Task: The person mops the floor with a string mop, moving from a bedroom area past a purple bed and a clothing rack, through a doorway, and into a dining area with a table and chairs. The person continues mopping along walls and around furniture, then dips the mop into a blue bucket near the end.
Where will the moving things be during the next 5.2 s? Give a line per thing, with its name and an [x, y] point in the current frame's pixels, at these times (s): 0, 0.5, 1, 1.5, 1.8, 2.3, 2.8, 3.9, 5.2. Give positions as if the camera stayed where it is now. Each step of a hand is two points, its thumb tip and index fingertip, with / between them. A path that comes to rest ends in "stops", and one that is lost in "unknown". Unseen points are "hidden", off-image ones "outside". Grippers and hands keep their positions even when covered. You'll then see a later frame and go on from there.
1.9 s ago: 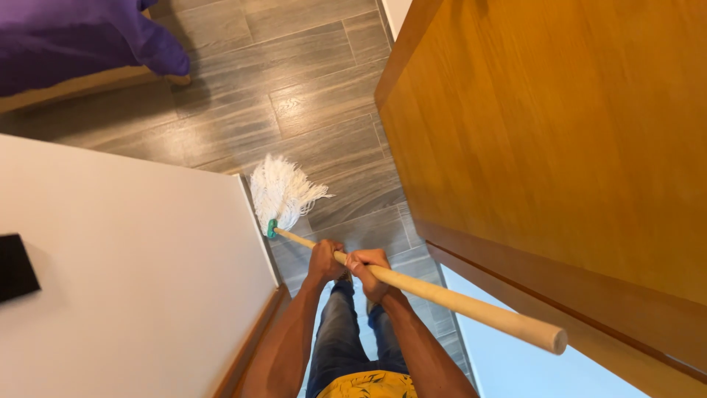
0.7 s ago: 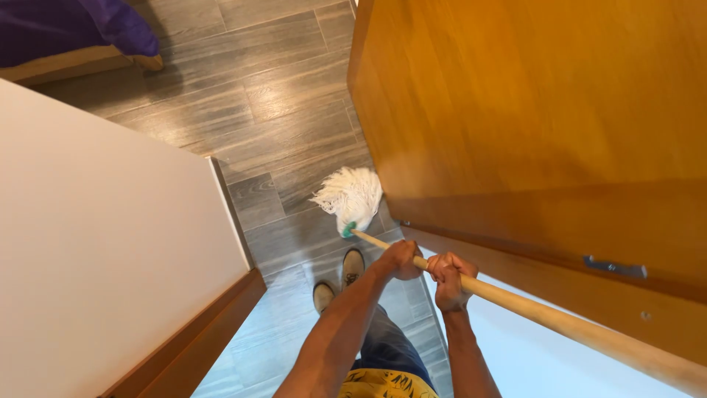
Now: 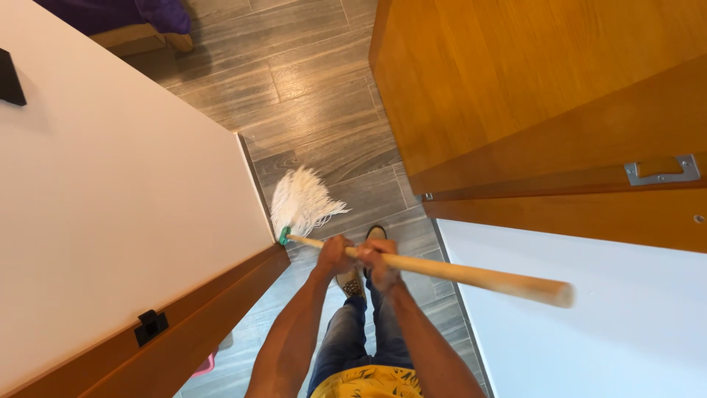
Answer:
string mop with wooden handle: [315, 243] [346, 244] [433, 241] [448, 278] [412, 298] [329, 350] [385, 334] [496, 361] outside
left hand: [357, 257]/[355, 255] [386, 253]/[375, 256] [464, 253]/[454, 258] [477, 304]/[470, 300] [446, 303]/[440, 306] [368, 351]/[364, 346] [424, 349]/[424, 343] [520, 386]/[511, 360] outside
right hand: [361, 249]/[373, 264] [383, 259]/[394, 278] [455, 279]/[464, 299] [497, 319]/[503, 342] [487, 333]/[491, 351] [384, 370]/[392, 391] outside outside outside

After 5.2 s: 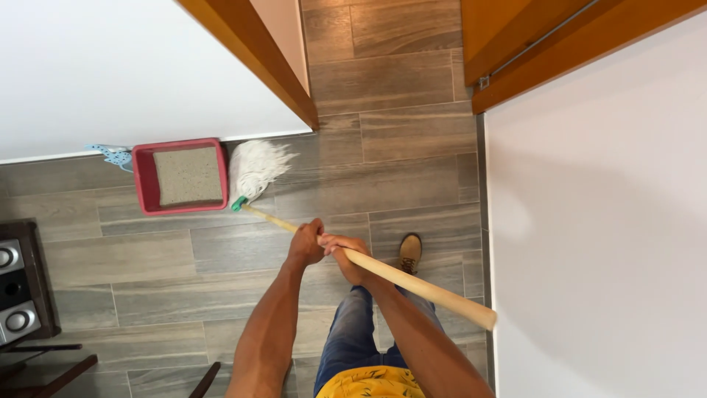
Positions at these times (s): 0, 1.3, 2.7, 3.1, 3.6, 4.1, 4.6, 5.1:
string mop with wooden handle: [289, 228] [534, 242] [290, 289] [382, 281] [511, 305] [468, 321] [331, 317] [223, 334]
left hand: [327, 245]/[321, 235] [539, 279]/[532, 273] [327, 285]/[324, 289] [426, 288]/[415, 289] [527, 330]/[525, 327] [509, 348]/[499, 347] [378, 323]/[375, 318] [278, 327]/[282, 322]
right hand: [330, 245]/[326, 255] [585, 289]/[557, 308] [322, 310]/[329, 330] [420, 319]/[425, 343] [536, 356]/[529, 385] [550, 380]/outside [392, 350]/[392, 366] [248, 370]/[254, 384]

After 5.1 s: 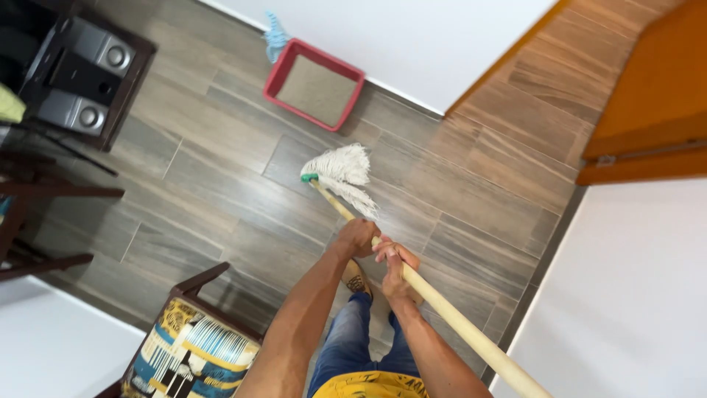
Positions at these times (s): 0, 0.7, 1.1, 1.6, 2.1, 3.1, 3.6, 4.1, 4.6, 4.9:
string mop with wooden handle: [347, 216] [250, 155] [211, 110] [176, 51] [128, 0] [142, 4] [204, 8] [245, 69] [173, 69] [162, 75]
left hand: [374, 245]/[378, 244] [280, 187]/[288, 181] [239, 145]/[249, 147] [211, 88]/[218, 96] [173, 43]/[177, 46] [172, 20]/[162, 11] [261, 44]/[247, 30] [286, 98]/[298, 91] [220, 90]/[215, 97] [214, 99]/[209, 104]
right hand: [392, 246]/[380, 264] [272, 178]/[269, 193] [223, 126]/[218, 137] [180, 62]/[175, 71] [124, 6]/[121, 18] outside [231, 0]/[238, 25] [303, 55]/[291, 77] [214, 68]/[205, 71] [198, 82]/[194, 86]

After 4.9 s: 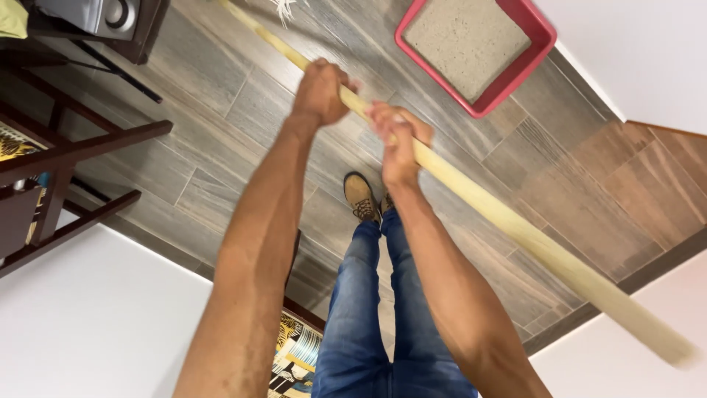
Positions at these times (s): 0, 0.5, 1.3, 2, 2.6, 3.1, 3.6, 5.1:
string mop with wooden handle: [300, 62] [390, 147] [277, 143] [427, 193] [398, 167] [285, 126] [334, 165] [285, 186]
left hand: [358, 91]/[350, 100] [440, 187]/[436, 177] [327, 157]/[317, 163] [472, 241]/[473, 227] [435, 210]/[431, 192] [329, 159]/[322, 139] [375, 186]/[381, 167] [333, 205]/[326, 190]
right hand: [388, 124]/[382, 136] [562, 233]/[530, 242] [328, 183]/[347, 163] [497, 262]/[510, 269] [444, 229]/[464, 249] [331, 161]/[354, 175] [392, 218]/[418, 231] [344, 217]/[369, 218]

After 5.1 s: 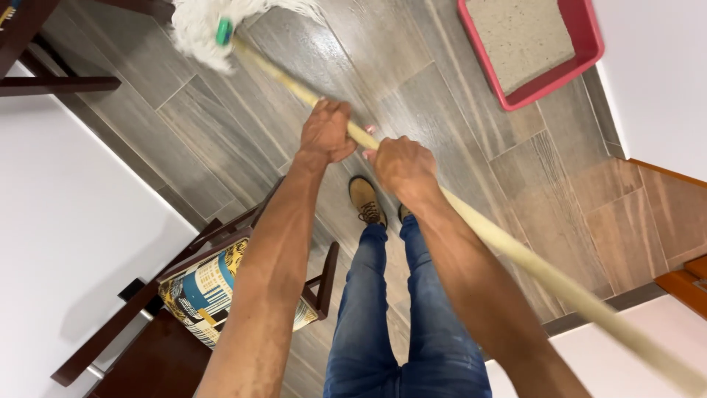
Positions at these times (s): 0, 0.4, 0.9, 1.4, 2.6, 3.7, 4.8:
string mop with wooden handle: [310, 98] [263, 161] [276, 127] outside [227, 102] [261, 132] [245, 121]
left hand: [350, 141]/[348, 123] [307, 175]/[301, 171] [340, 130]/[322, 133] [514, 21]/[486, 29] [275, 132]/[277, 124] [312, 169]/[307, 167] [288, 154]/[277, 160]
right hand: [368, 148]/[389, 161] [309, 228]/[319, 224] [357, 118]/[355, 144] [609, 7]/[568, 69] [239, 183]/[253, 158] [328, 199]/[349, 208] [296, 172]/[312, 194]

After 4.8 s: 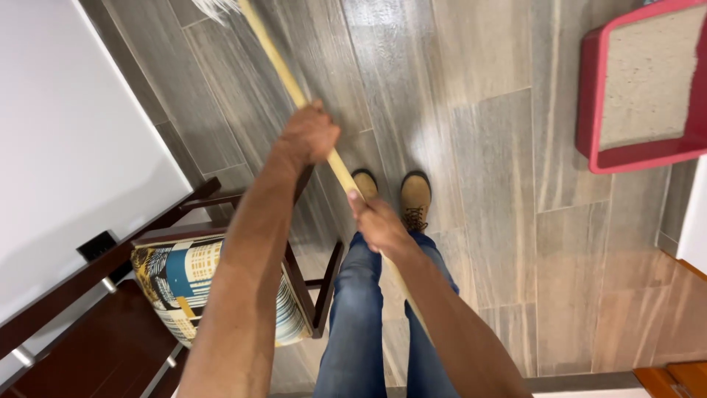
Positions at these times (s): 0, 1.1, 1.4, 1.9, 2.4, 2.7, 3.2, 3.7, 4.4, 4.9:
string mop with wooden handle: [298, 97] [273, 23] [288, 13] [318, 13] outside outside [320, 18] outside outside [304, 69]
left hand: [332, 150]/[316, 153] [261, 9]/[263, 3] [277, 2]/outside outside [361, 24]/[351, 13] [382, 25]/[377, 15] [326, 17]/[314, 22] outside outside [308, 71]/[305, 74]
right hand: [349, 187]/[358, 219] [281, 46]/[295, 72] [303, 40]/[319, 61] [357, 64]/[370, 80] [394, 64]/[407, 60] [403, 40]/[412, 27] [370, 41]/[369, 36] [338, 24]/[349, 10] outside [410, 6]/[409, 34]

